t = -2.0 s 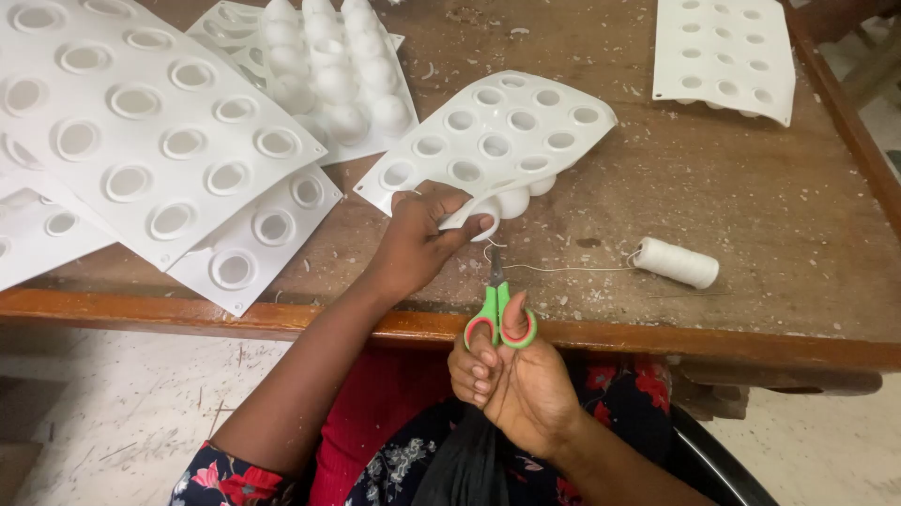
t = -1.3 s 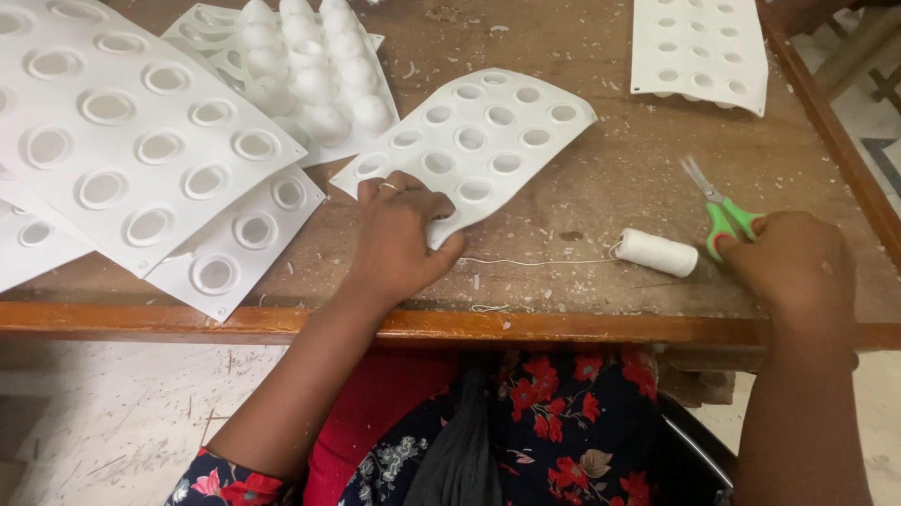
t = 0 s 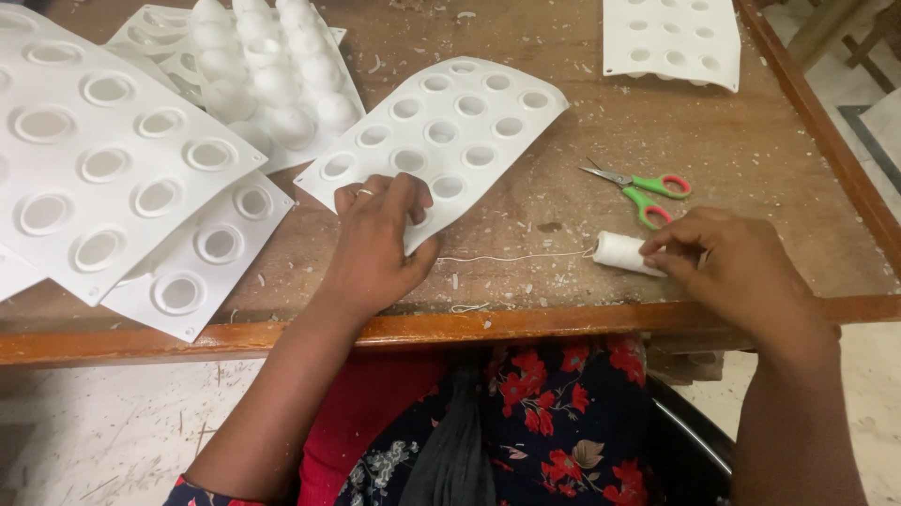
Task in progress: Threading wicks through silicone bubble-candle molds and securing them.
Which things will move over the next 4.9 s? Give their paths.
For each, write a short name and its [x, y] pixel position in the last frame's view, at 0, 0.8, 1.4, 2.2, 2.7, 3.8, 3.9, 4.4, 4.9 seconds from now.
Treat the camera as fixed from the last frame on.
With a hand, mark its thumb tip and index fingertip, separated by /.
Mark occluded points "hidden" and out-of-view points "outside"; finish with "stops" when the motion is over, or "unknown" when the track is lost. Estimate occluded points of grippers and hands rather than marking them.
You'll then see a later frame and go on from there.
white silicone bubble mold: [436, 138] [437, 133] [417, 149] stops
spool of white wick thread: [629, 254] [620, 236] stops
long metal needle: hidden [647, 260] [522, 277] hidden hidden hidden hidden hidden hidden
left hand: [429, 242]/[422, 208] [429, 236]/[427, 225] [448, 240]/[441, 231] [399, 197]/[413, 166] [405, 206]/[414, 188] [464, 258]/[466, 248] stops
right hand: [663, 261]/[653, 248] [685, 256]/[688, 254] [592, 254]/[576, 242] [434, 263]/[440, 257] [457, 242]/[454, 244] [481, 256]/[481, 251] stops

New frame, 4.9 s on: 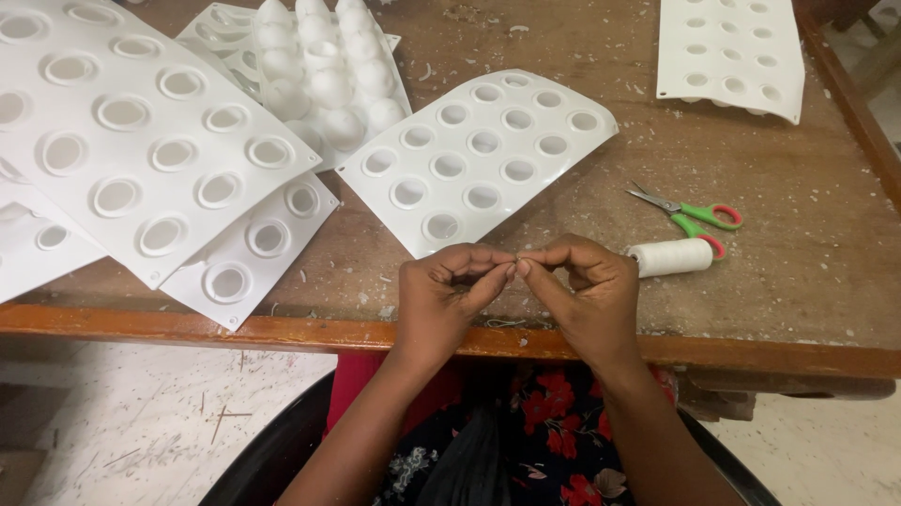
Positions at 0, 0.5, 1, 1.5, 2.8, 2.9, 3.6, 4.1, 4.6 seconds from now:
long metal needle: hidden hidden hidden [494, 294] [505, 274] [504, 274] [499, 274] [534, 342] [537, 307]
left hand: [508, 269]/[511, 259] [508, 269]/[514, 259] [511, 270]/[513, 265] [504, 266]/[509, 251] [521, 274]/[517, 251] [511, 267]/[517, 257] [478, 247]/[481, 250] [507, 265]/[501, 274] [517, 283]/[518, 269]
right hand: [523, 266]/[524, 262] [523, 266]/[527, 260] [523, 270]/[525, 260] [521, 270]/[519, 259] [517, 276]/[513, 268] [511, 276]/[505, 272] [517, 270]/[513, 250] [541, 287]/[539, 281] [575, 276]/[567, 275]

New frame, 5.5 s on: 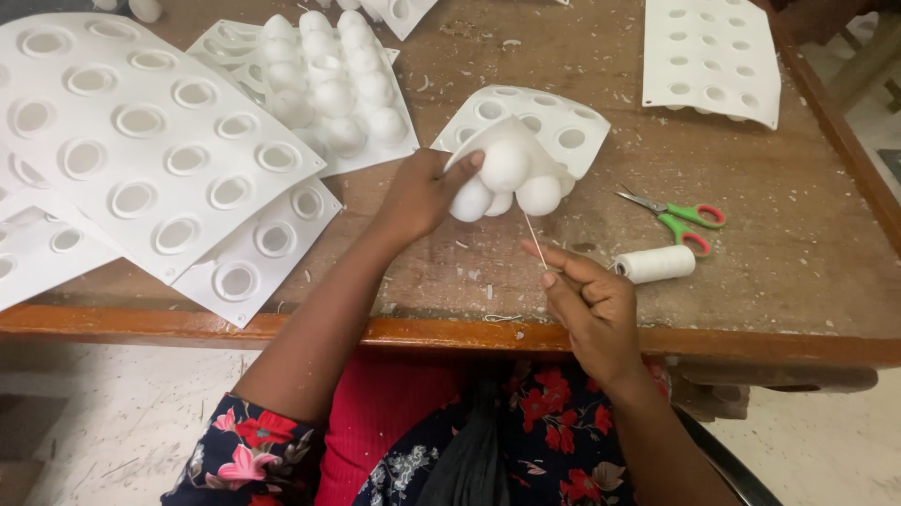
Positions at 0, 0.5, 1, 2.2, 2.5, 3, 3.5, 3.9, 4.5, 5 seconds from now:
white silicone bubble mold: [518, 148] [513, 146] [514, 147] [506, 152] [504, 154] [485, 175] [483, 176] [492, 177] [490, 174] [491, 168]
long metal needle: [534, 239] [482, 236] [481, 238] [475, 229] [461, 242] [433, 276] [425, 265] [434, 265] hidden hidden
left hand: [481, 160]/[461, 196] [466, 145]/[457, 191] [465, 145]/[459, 187] [484, 161]/[469, 190] [488, 203]/[470, 187] [419, 247]/[433, 220] [423, 233]/[439, 212] [423, 238]/[435, 212] [429, 241]/[435, 208] [430, 244]/[440, 207]
right hand: [546, 279]/[531, 243] [489, 267]/[478, 234] [488, 268]/[476, 237] [470, 235]/[483, 236] [561, 215]/[560, 231] [460, 199]/[448, 189] [458, 196]/[450, 180] [465, 310]/[453, 312] [448, 279]/[453, 281] [453, 260]/[466, 279]

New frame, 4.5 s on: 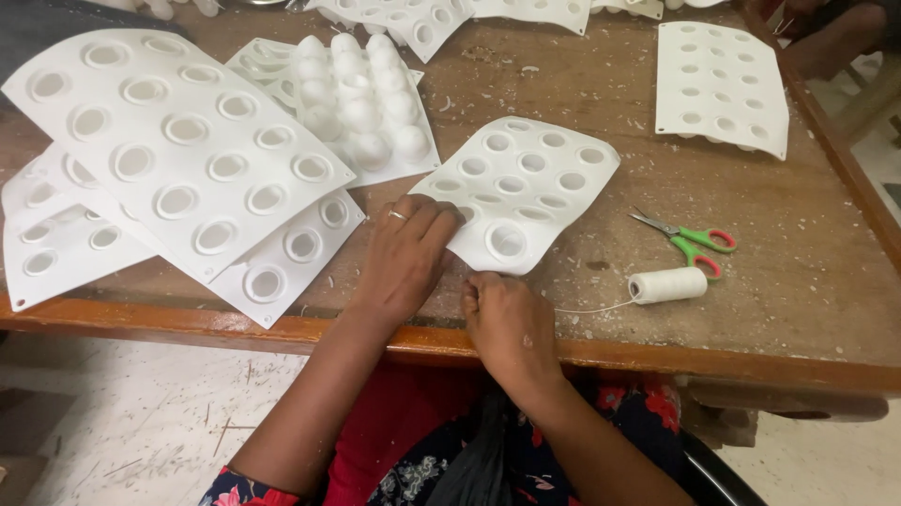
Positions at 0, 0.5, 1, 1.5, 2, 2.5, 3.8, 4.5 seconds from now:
white silicone bubble mold: [515, 188] [517, 183] [518, 185] [509, 199] [514, 186] [522, 188] [509, 204] [507, 205]
long metal needle: hidden hidden hidden hidden hidden [467, 226] [610, 172] hidden
left hand: [450, 252]/[458, 220] [451, 255]/[463, 219] [452, 258]/[468, 223] [452, 256]/[475, 229] [449, 269]/[472, 241] [451, 264]/[472, 240] [446, 269]/[471, 256] [446, 281]/[471, 254]
right hand: [468, 290]/[472, 292] [473, 271]/[484, 290] [480, 262]/[489, 278] [501, 318]/[523, 338] [467, 230]/[469, 221] [469, 211]/[471, 178] [599, 186]/[599, 178] [543, 294]/[543, 284]

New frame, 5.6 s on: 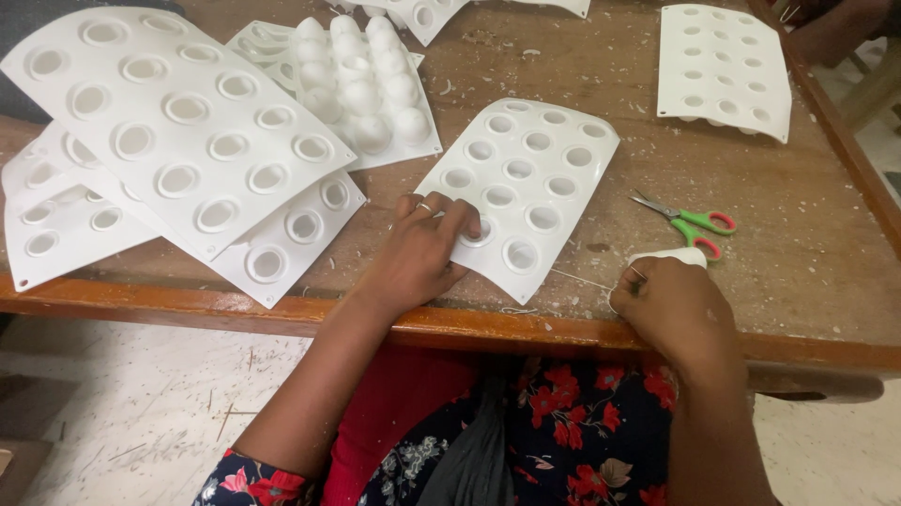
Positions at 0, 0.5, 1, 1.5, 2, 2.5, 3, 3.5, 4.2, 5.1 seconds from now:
white silicone bubble mold: [514, 186] [514, 184] [514, 183] [512, 182] [509, 182] [507, 179] [510, 177] [510, 158] stops
green and red scissors: [684, 221] [684, 221] [684, 221] [684, 221] [684, 221] [704, 219] [784, 210] [625, 331] [508, 303] [492, 310]
spool of white wick thread: [667, 260] [665, 259] [667, 259] [642, 228] [639, 222] [654, 214] stops
left hand: [460, 265]/[471, 229] [462, 265]/[468, 226] [463, 267]/[469, 225] [462, 274]/[473, 237] [460, 271]/[472, 234] [459, 271]/[474, 230] [459, 257]/[477, 219] [447, 204]/[455, 206] [452, 205]/[458, 209] [450, 215]/[457, 207]
right hand: [618, 300]/[627, 298] [623, 299]/[628, 296] [629, 302]/[634, 304] [638, 206]/[622, 193] [620, 223]/[591, 205] [701, 240]/[723, 219] [747, 221]/[748, 223] [586, 343]/[566, 360] [506, 263]/[474, 324] [493, 290]/[477, 341]

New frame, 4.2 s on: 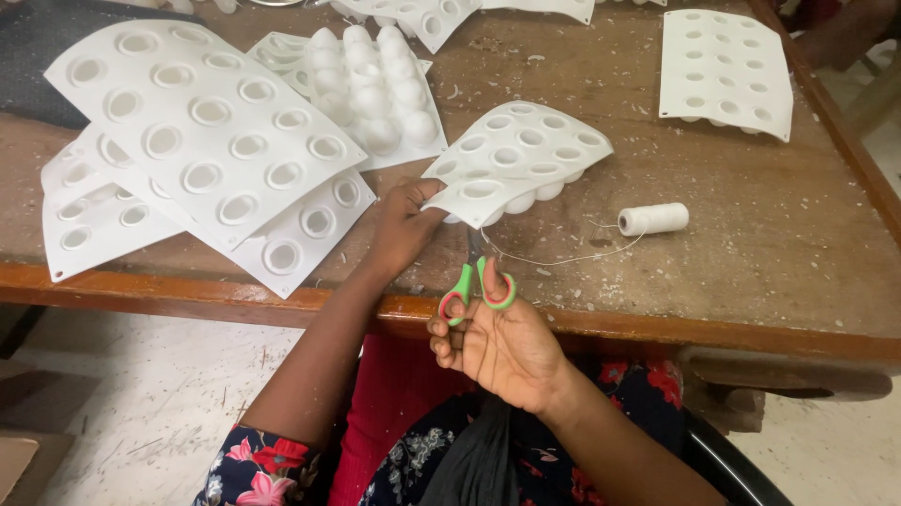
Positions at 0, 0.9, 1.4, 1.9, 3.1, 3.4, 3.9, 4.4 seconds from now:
white silicone bubble mold: [515, 160] [514, 162] [508, 175] [508, 172] [477, 165] [482, 164] stops
green and red scissors: [476, 273] [468, 286] [661, 254] [725, 243] [744, 246] stops
left hand: [450, 204]/[457, 208] [448, 214]/[455, 206] [444, 250]/[456, 215] [441, 247]/[454, 214] [379, 206]/[405, 194] [378, 203]/[401, 184] [597, 186]/[594, 183] [603, 186]/[607, 176]
right hand: [499, 257]/[468, 316] [486, 282]/[470, 332] [654, 280]/[669, 295] [727, 263]/[757, 257] [467, 253]/[466, 252] [480, 255]/[486, 258] [678, 211]/[678, 207] [671, 207]/[672, 208]

